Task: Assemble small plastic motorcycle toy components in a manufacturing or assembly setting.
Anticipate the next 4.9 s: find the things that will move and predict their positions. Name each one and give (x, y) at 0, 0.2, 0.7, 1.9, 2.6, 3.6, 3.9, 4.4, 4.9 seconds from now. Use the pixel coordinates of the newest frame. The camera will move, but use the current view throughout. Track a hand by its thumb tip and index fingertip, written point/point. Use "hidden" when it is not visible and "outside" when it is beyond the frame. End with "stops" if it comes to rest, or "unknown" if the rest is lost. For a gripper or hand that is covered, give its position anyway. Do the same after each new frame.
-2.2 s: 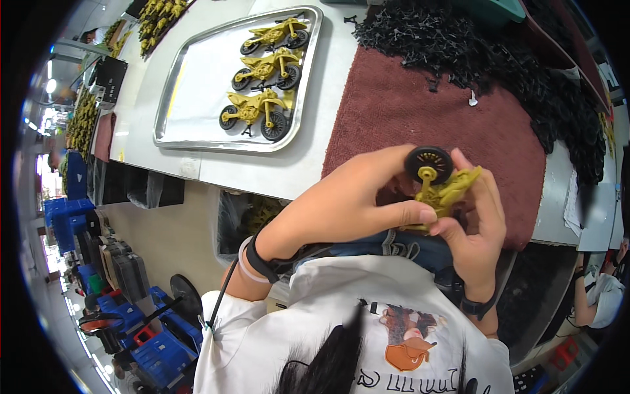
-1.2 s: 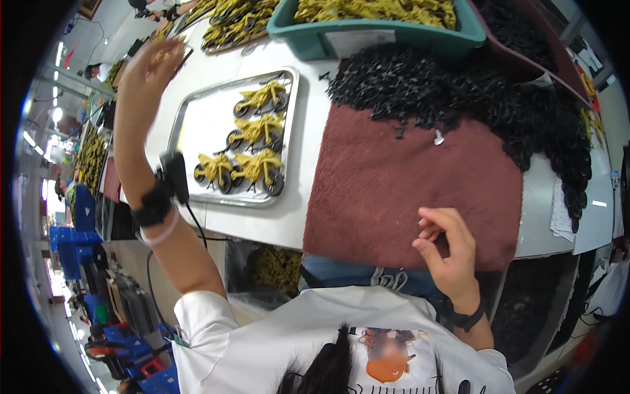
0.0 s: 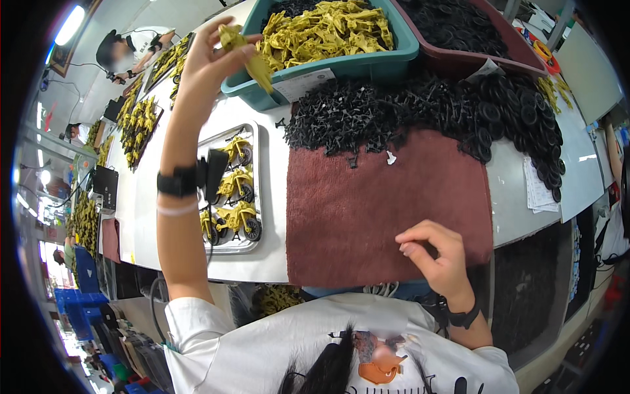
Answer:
yellow motorcycle body half: (246, 57) (345, 219) (358, 273) (307, 220) (316, 223) stops
yellow motorcycle body half: (251, 57) (357, 218) (361, 277) (340, 257) (323, 252) stops
yellow motorcycle body half: hidden hidden hidden hidden hidden (352, 139) (363, 262) (370, 300) (358, 304)
yellow motorcycle body half: hidden hidden hidden hidden hidden (353, 148) (374, 262) (372, 298) (360, 300)
left hand: (243, 47)/(236, 18) (349, 231)/(371, 161) (370, 262)/(380, 247) (290, 213)/(294, 188) outside (309, 151)/(319, 132) (355, 271)/(351, 234) (371, 317)/(386, 271) (375, 315)/(370, 290)
right hand: (406, 246)/(402, 238) (397, 239)/(397, 201) (375, 270)/(378, 260) (372, 269)/(373, 256) (374, 260)/(372, 247) (404, 246)/(417, 200) (371, 279)/(369, 241) (366, 322)/(380, 304) (370, 323)/(372, 312)

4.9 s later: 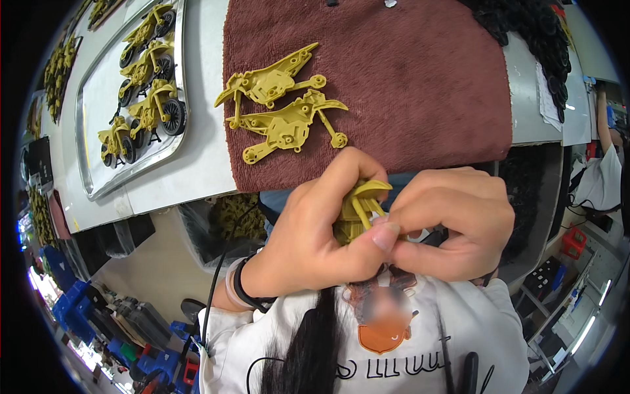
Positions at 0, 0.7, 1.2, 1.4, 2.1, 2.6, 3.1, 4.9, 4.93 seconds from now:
yellow motorcycle body half: (354, 213) (278, 70) (374, 53) (380, 53) stops
yellow motorcycle body half: (371, 208) (398, 109) (385, 103) (399, 102) stops
yellow motorcycle body half: hidden hidden hidden hidden hidden outside (478, 69) (464, 99) (464, 99)
left hand: (395, 234)/(374, 188) (195, 109)/(196, 51) (317, 61)/(330, 41) unknown
right hand: (383, 245)/(391, 228) (432, 131)/(438, 113) (407, 135)/(418, 117) (423, 136)/(442, 106) (431, 112)/(439, 104) (486, 100)/(473, 45) (482, 88)/(486, 64) (521, 78)/(516, 62) (524, 75)/(519, 59)

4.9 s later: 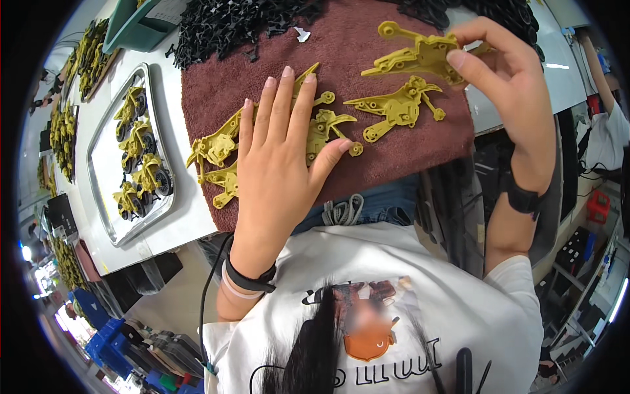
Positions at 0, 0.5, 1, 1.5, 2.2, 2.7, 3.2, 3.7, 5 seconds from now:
yellow motorcycle body half: (431, 57) (377, 32) (369, 70) (361, 81) stops
yellow motorcycle body half: hidden hidden hidden hidden hidden outside (392, 93) (375, 189) (338, 210)
yellow motorcycle body half: hidden hidden hidden hidden hidden outside (392, 121) (354, 189) (234, 216)
left hand: (341, 140)/(310, 79) (338, 147)/(306, 84) (312, 156)/(285, 95) unknown
right hand: (455, 59)/(448, 42) (376, 33)/(366, 18) (367, 79)/(339, 46) (372, 153)/(353, 83) (421, 101)/(419, 71) (424, 87)/(424, 72) (416, 157)/(446, 60) (355, 241)/(352, 204) (347, 208)/(339, 199)

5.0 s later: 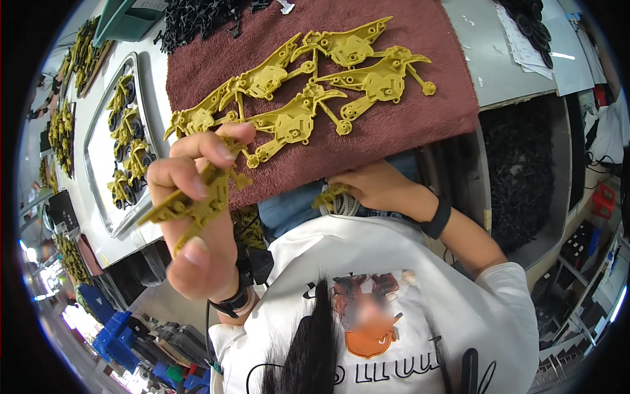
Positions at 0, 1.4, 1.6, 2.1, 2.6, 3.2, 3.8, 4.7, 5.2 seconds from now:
yellow motorcycle body half: (333, 194) (436, 27) stops
yellow motorcycle body half: (205, 200) (367, 147) (458, 115) (463, 73) stops
left hand: (191, 258)/(196, 185) (345, 166)/(327, 116) (365, 178)/(359, 81) (208, 161)/(197, 143) (256, 181)/(257, 175) (263, 181)/(273, 175) (270, 186)/(277, 175) (268, 180)/(273, 171) (262, 181)/(270, 173)
right hand: (343, 191)/(334, 182) (438, 145)/(416, 69) (478, 111)/(476, 73) (500, 77)/(499, 41) outside outside outside outside unknown

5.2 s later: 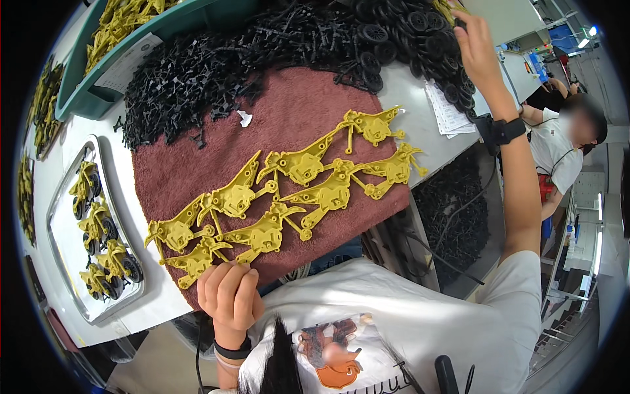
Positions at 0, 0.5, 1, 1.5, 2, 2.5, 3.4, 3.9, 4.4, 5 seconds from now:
stack of black toy wheels: hidden hidden hidden hidden hidden (449, 62) (432, 60) (445, 71) (452, 77) (454, 84)
right hand: (454, 32)/(452, 13) (441, 43)/(442, 31) (450, 35)/(450, 25) (459, 44)/(461, 36) (455, 54)/(454, 39) (447, 63)/(450, 47) (421, 63)/(422, 43) (439, 73)/(437, 55) (447, 78)/(447, 63) (446, 89)/(451, 73)

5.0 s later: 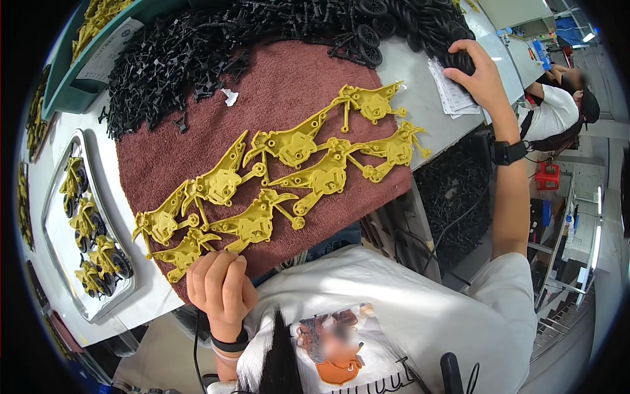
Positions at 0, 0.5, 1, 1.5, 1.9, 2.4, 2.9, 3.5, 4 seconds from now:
stack of black toy wheels: (459, 63) (459, 66) (451, 73) (451, 78) (447, 73) (440, 69) (435, 99) (448, 149) (449, 159)
right hand: (450, 68)/(455, 52) (451, 69)/(455, 54) (443, 79)/(447, 61) (440, 84)/(442, 67) (438, 79)/(439, 61) (427, 72)/(434, 54) (425, 108)/(422, 84) (433, 164)/(436, 132) (435, 169)/(437, 141)

